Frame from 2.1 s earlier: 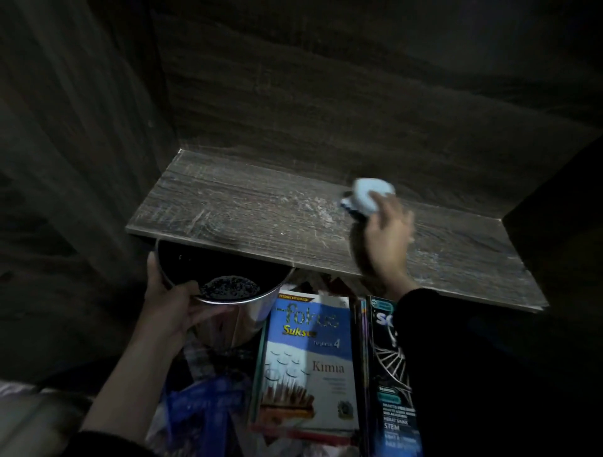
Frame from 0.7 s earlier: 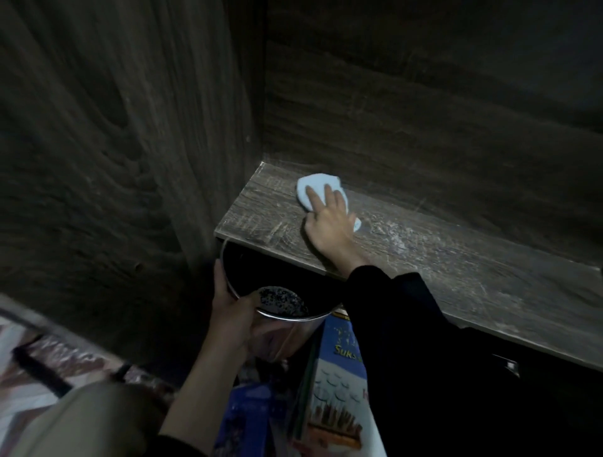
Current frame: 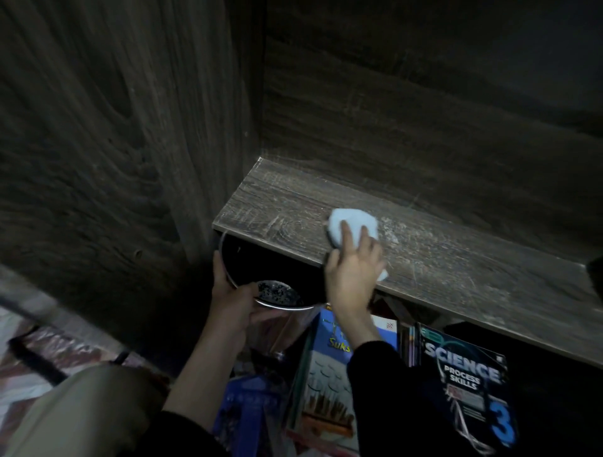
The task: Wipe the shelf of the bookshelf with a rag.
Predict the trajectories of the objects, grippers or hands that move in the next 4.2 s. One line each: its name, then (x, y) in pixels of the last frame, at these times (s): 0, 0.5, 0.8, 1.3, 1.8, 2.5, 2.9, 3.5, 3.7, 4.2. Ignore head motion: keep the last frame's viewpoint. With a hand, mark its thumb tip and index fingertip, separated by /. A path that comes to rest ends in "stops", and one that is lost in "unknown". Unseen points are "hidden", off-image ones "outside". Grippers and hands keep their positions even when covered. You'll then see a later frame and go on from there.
light blue rag: (353, 232) (399, 211) (292, 202) (282, 169) (237, 226) (442, 263) (296, 239) (602, 305) (573, 278) (437, 224)
round metal pot: (273, 287) (275, 287) (271, 287) (268, 287) (276, 312) (291, 299) (283, 306) (291, 301) (292, 298) (291, 296)
left hand: (260, 290)/(226, 247) (259, 288)/(221, 247) (258, 287)/(220, 247) (250, 288)/(215, 246) (262, 281)/(227, 241) (271, 297)/(244, 254) (273, 294)/(242, 250) (274, 293)/(252, 251) (275, 294)/(254, 251) (272, 294)/(247, 252)
right hand: (336, 253)/(342, 229) (383, 224)/(397, 204) (283, 222)/(283, 193) (289, 185)/(284, 165) (243, 258)/(225, 246) (416, 274)/(422, 257) (292, 274)/(279, 238) (572, 313)/(602, 301) (546, 277)/(564, 275) (401, 219)/(431, 210)

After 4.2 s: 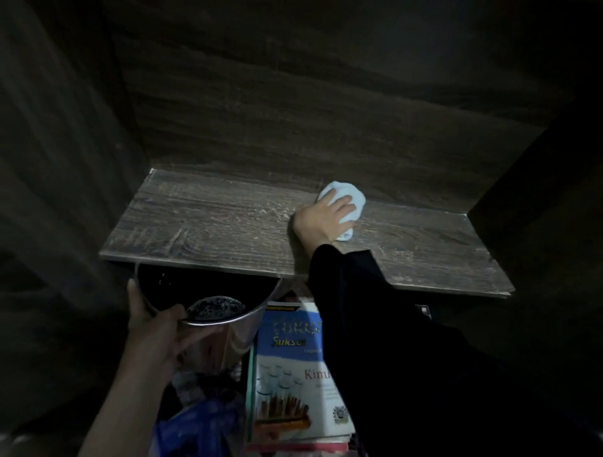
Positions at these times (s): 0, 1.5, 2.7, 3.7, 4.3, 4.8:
light blue rag: (343, 204) (152, 187) (170, 250) (220, 235) (129, 241) (326, 222)
round metal pot: (211, 309) (172, 303) (167, 305) (155, 315) (159, 322) (167, 314)
left hand: (187, 313)/(150, 276) (166, 314)/(110, 279) (160, 314)/(107, 279) (156, 320)/(104, 284) (153, 319)/(96, 282) (158, 319)/(99, 289)
right hand: (310, 205)/(336, 192) (166, 194)/(141, 175) (199, 242)/(145, 233) (211, 271)/(212, 236) (151, 266)/(112, 247) (311, 244)/(318, 218)

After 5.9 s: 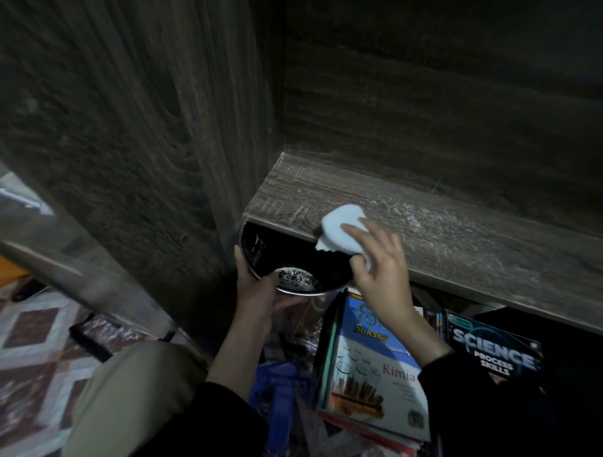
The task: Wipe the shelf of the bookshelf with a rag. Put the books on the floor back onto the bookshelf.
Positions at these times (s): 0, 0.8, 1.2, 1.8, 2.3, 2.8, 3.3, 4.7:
light blue rag: (344, 229) (376, 234) (376, 234) (454, 231) hidden outside hidden hidden
round metal pot: (296, 275) (301, 277) (305, 281) stops
left hand: (280, 280)/(241, 246) (290, 292)/(255, 265) (292, 305)/(264, 275) (426, 246)/(435, 214) unknown
right hand: (360, 252)/(344, 227) (370, 264)/(368, 234) (372, 267)/(366, 236) (448, 243)/(448, 221) unknown

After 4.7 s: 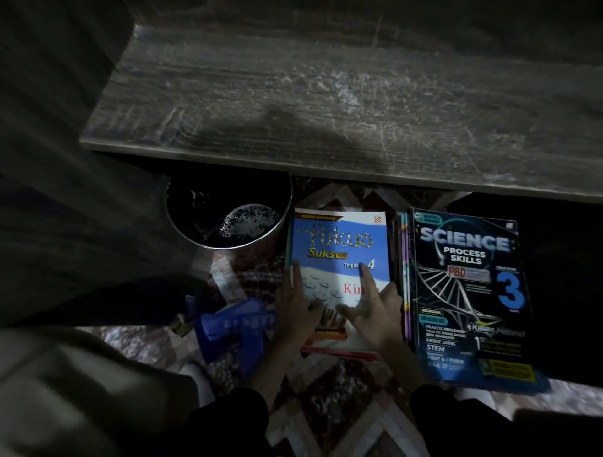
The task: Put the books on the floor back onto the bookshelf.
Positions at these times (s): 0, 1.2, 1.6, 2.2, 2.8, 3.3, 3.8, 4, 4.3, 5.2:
book stack with blue and white Fokus Kimia cover: (339, 278) (361, 353) (357, 361) (329, 314) outside outside outside outside outside outside
book stack with green OMG 6.0 cover: hidden (337, 243) (337, 243) (337, 243) (337, 243) (337, 243) (337, 243) (337, 243) (337, 243) (336, 281)
left hand: (321, 297)/(293, 258) (331, 324)/(322, 252) (307, 336)/(299, 221) (276, 307)/(284, 141) (99, 25)/outside (66, 11)/outside (111, 76)/outside (136, 116)/outside (133, 95)/outside (309, 299)/(297, 268)
right hand: (333, 305)/(363, 262) (385, 388)/(375, 302) outside/(389, 262) (397, 399)/(398, 216) (232, 22)/outside outside outside (138, 46)/outside (147, 77)/outside (354, 300)/(368, 267)

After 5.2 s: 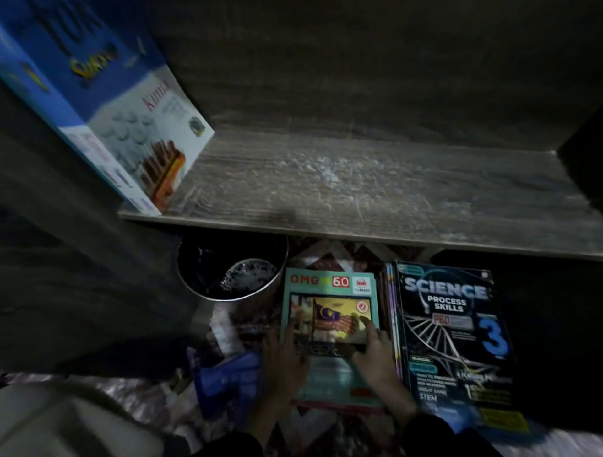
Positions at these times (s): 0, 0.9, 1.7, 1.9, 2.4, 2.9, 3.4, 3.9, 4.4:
book stack with green OMG 6.0 cover: (332, 332) (331, 337) (335, 342) (347, 351) (319, 183) (235, 100) (206, 110) (203, 105) (188, 95)
left hand: (305, 349)/(293, 319) (314, 337)/(291, 294) (311, 351)/(309, 313) (321, 369)/(322, 326) (263, 217)/outside (185, 129)/(111, 41) (165, 177)/(104, 106) (181, 193)/(104, 124) (187, 169)/(87, 97)
right hand: (348, 349)/(360, 317) (337, 342)/(372, 317) (357, 381)/(368, 365) (401, 437)/(395, 405) (366, 254)/(391, 114) (230, 112)/outside (208, 117)/(196, 6) (207, 133)/(204, 34) (189, 135)/(173, 43)

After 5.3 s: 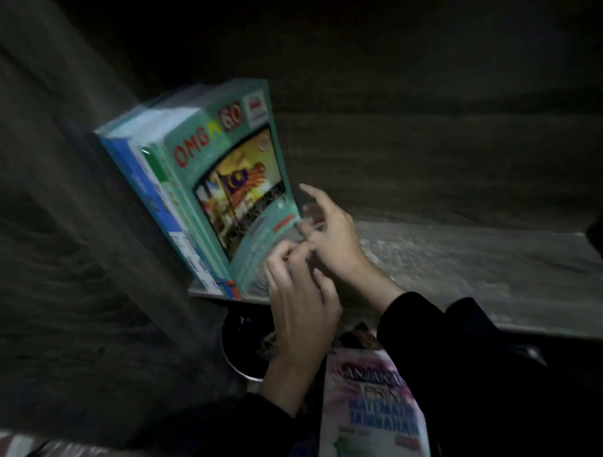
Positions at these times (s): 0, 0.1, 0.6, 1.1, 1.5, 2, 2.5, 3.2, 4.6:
book stack with dark Science Process Skills cover: outside outside (516, 450) (514, 447) (502, 448) (484, 445) (480, 455) outside (264, 165)
left hand: (318, 272)/(309, 241) (359, 300)/(356, 274) (480, 435)/(440, 386) (476, 444)/(430, 401) (452, 438)/(424, 394) (440, 429)/(403, 378) (434, 433)/(420, 382) outside/(422, 396) (270, 243)/(238, 205)
right hand: (303, 223)/(298, 184) (355, 243)/(342, 219) (532, 433)/(571, 415) (516, 452)/(564, 411) (505, 453)/(545, 409) (508, 430)/(555, 410) (489, 451)/(521, 406) outside (307, 199)/(314, 111)

